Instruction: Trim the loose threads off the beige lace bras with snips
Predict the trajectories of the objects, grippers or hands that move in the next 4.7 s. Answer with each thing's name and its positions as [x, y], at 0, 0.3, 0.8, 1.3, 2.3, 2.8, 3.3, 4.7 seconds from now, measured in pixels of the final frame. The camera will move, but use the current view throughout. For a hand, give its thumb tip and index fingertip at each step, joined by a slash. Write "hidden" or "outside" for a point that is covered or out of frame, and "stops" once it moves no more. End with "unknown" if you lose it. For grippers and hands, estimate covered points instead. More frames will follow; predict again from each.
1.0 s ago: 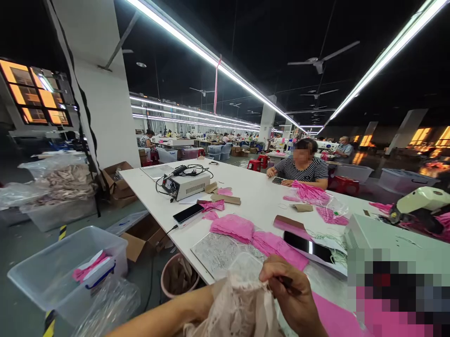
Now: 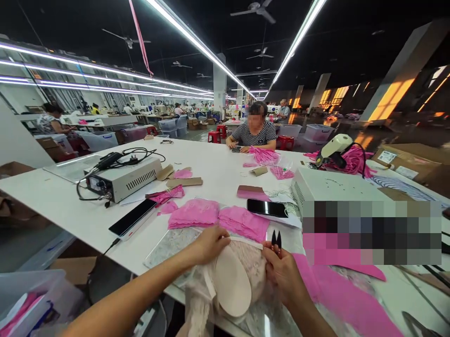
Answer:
beige lace bra: [229, 283] [231, 284] [233, 285] [225, 286] [221, 282] [221, 284] [216, 287] [216, 309]
black thread snips: [276, 243] [270, 236] [261, 237] [247, 234] [242, 234] [240, 239] [234, 252] hidden
left hand: [229, 240]/[229, 244] [245, 240]/[248, 237] [241, 240]/[248, 238] [232, 240]/[240, 242] [224, 238]/[228, 242] [225, 243]/[231, 243] [219, 251]/[226, 247] [202, 289]/[214, 292]
right hand: [260, 245]/[264, 248] [254, 240]/[257, 244] [245, 241]/[249, 246] [234, 238]/[237, 245] [230, 240]/[232, 244] [229, 240]/[229, 246] [222, 247]/[223, 257] [258, 291]/[255, 270]

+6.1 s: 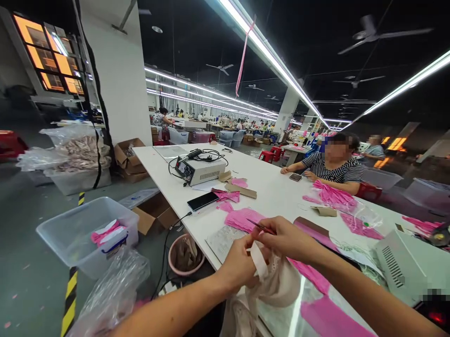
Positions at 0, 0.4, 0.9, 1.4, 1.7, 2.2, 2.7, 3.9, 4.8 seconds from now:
beige lace bra: [271, 284] [278, 285] [258, 256] [265, 269] [267, 279] [267, 279] [273, 288] [270, 294] [270, 283]
black thread snips: [264, 228] [281, 229] [297, 241] [302, 242] [302, 244] [302, 247] [308, 256] [314, 258] [311, 242]
left hand: [277, 254]/[273, 252] [284, 285]/[275, 270] [243, 240]/[237, 245] [264, 233]/[266, 228] [289, 261]/[281, 256] [280, 254]/[272, 261] [287, 261]/[278, 271] [292, 265]/[284, 271] [285, 248]/[279, 244]
right hand: [260, 239]/[255, 246] [278, 250]/[268, 236] [294, 271]/[286, 258] [288, 254]/[293, 258] [288, 256]/[293, 259] [286, 256]/[287, 263] [288, 260]/[289, 268] [291, 265]/[295, 271] [289, 252]/[299, 265]

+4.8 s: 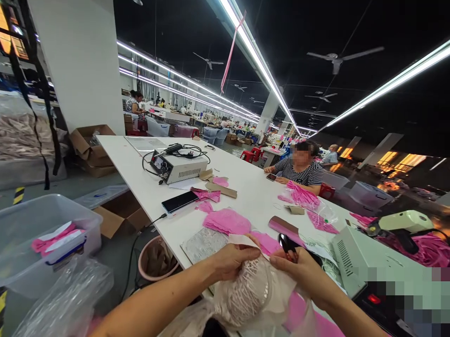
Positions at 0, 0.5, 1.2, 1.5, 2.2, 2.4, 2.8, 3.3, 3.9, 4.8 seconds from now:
beige lace bra: [247, 295] [247, 289] [248, 287] [249, 289] [257, 296] [257, 298] [262, 304] [259, 308] [262, 313] [247, 235]
black thread snips: [288, 247] [284, 242] [283, 239] [283, 242] [291, 248] [290, 253] [294, 255] [305, 313] [307, 294] [310, 220]
left hand: [264, 257]/[258, 251] [260, 260]/[258, 252] [259, 256]/[259, 255] [262, 259]/[260, 255] [269, 265]/[266, 261] [270, 269]/[268, 265] [277, 275]/[272, 271] [274, 281]/[275, 286] [277, 292]/[271, 294] [252, 239]/[256, 218]
right hand: [267, 259]/[276, 271] [264, 255]/[271, 263] [263, 252]/[271, 260] [266, 254]/[275, 261] [276, 261]/[283, 268] [277, 263]/[283, 271] [281, 263]/[287, 273] [284, 301]/[272, 301] [284, 288]/[280, 292] [286, 221]/[287, 227]

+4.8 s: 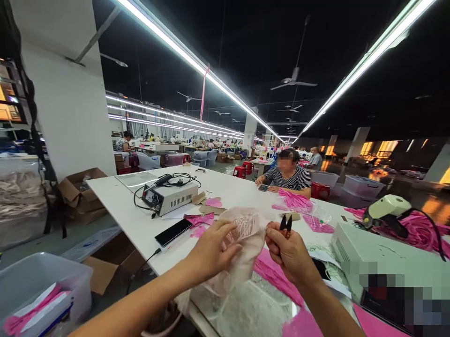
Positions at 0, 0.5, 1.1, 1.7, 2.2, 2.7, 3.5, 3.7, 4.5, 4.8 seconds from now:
beige lace bra: [236, 253] [214, 286] [224, 290] [227, 292] [228, 291] [227, 291] [228, 293] [229, 292] [230, 296] [235, 301]
black thread snips: [285, 227] [271, 264] [284, 275] [289, 311] [290, 308] [288, 305] [288, 299] [288, 299] [302, 287] [303, 289]
left hand: [240, 256]/[242, 234] [255, 274]/[255, 287] [268, 282]/[269, 288] [277, 284]/[274, 297] [278, 285]/[274, 299] [277, 286]/[277, 301] [279, 286]/[277, 299] [280, 284]/[277, 299] [279, 290]/[281, 296] [282, 288]/[278, 295]
right hand: [265, 231]/[269, 237] [258, 268]/[267, 278] [267, 275]/[274, 288] [286, 300]/outside [288, 301]/[290, 330] [288, 301]/[291, 330] [288, 297]/[285, 321] [288, 297]/[283, 318] [284, 285]/[291, 298] [282, 285]/[290, 297]

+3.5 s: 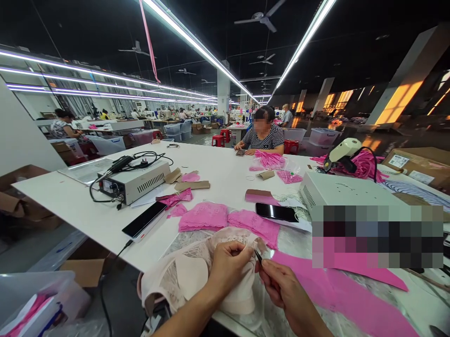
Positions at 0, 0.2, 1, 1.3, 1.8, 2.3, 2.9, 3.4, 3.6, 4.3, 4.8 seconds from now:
beige lace bra: [202, 271] [203, 271] [205, 274] [210, 278] [213, 281] stops
black thread snips: [260, 258] [260, 258] [273, 243] [273, 245] [273, 249] [268, 263] [263, 267] [263, 265] [263, 264] [269, 257] [278, 251]
left hand: [252, 248]/[251, 260] [253, 247]/[251, 260] [252, 252]/[255, 256] [254, 251]/[251, 258] [255, 251]/[249, 258] [253, 247]/[249, 255] [256, 249]/[252, 260] [258, 248]/[254, 260] [258, 248]/[254, 259] [259, 254]/[256, 261] [258, 260]/[253, 265]
right hand: [260, 257]/[259, 277] [260, 257]/[257, 275] [257, 246]/[264, 256] [255, 248]/[262, 255] [254, 250]/[261, 258] [267, 256]/[257, 275] [263, 259]/[255, 282] [263, 257]/[258, 280] [265, 261]/[259, 280] [256, 257]/[265, 268] [259, 253]/[266, 263]

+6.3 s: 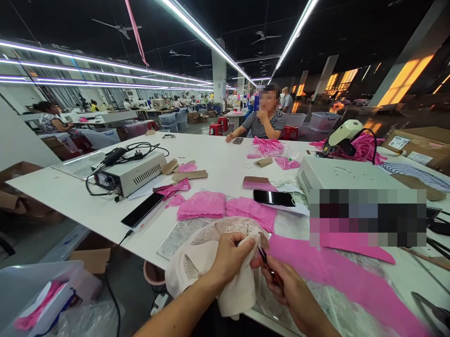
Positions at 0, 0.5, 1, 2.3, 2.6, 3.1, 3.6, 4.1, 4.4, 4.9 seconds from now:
black thread snips: [268, 263] [267, 260] [265, 252] [279, 241] [273, 244] [276, 239] [273, 263] [272, 261] [280, 256] [245, 235]
right hand: [266, 252]/[256, 269] [265, 250]/[258, 267] [265, 253]/[261, 265] [277, 242]/[267, 249] [260, 242]/[267, 253] [266, 239]/[267, 251] [271, 252]/[262, 269] [271, 252]/[262, 268] [279, 250]/[268, 258] [236, 242]/[235, 246]

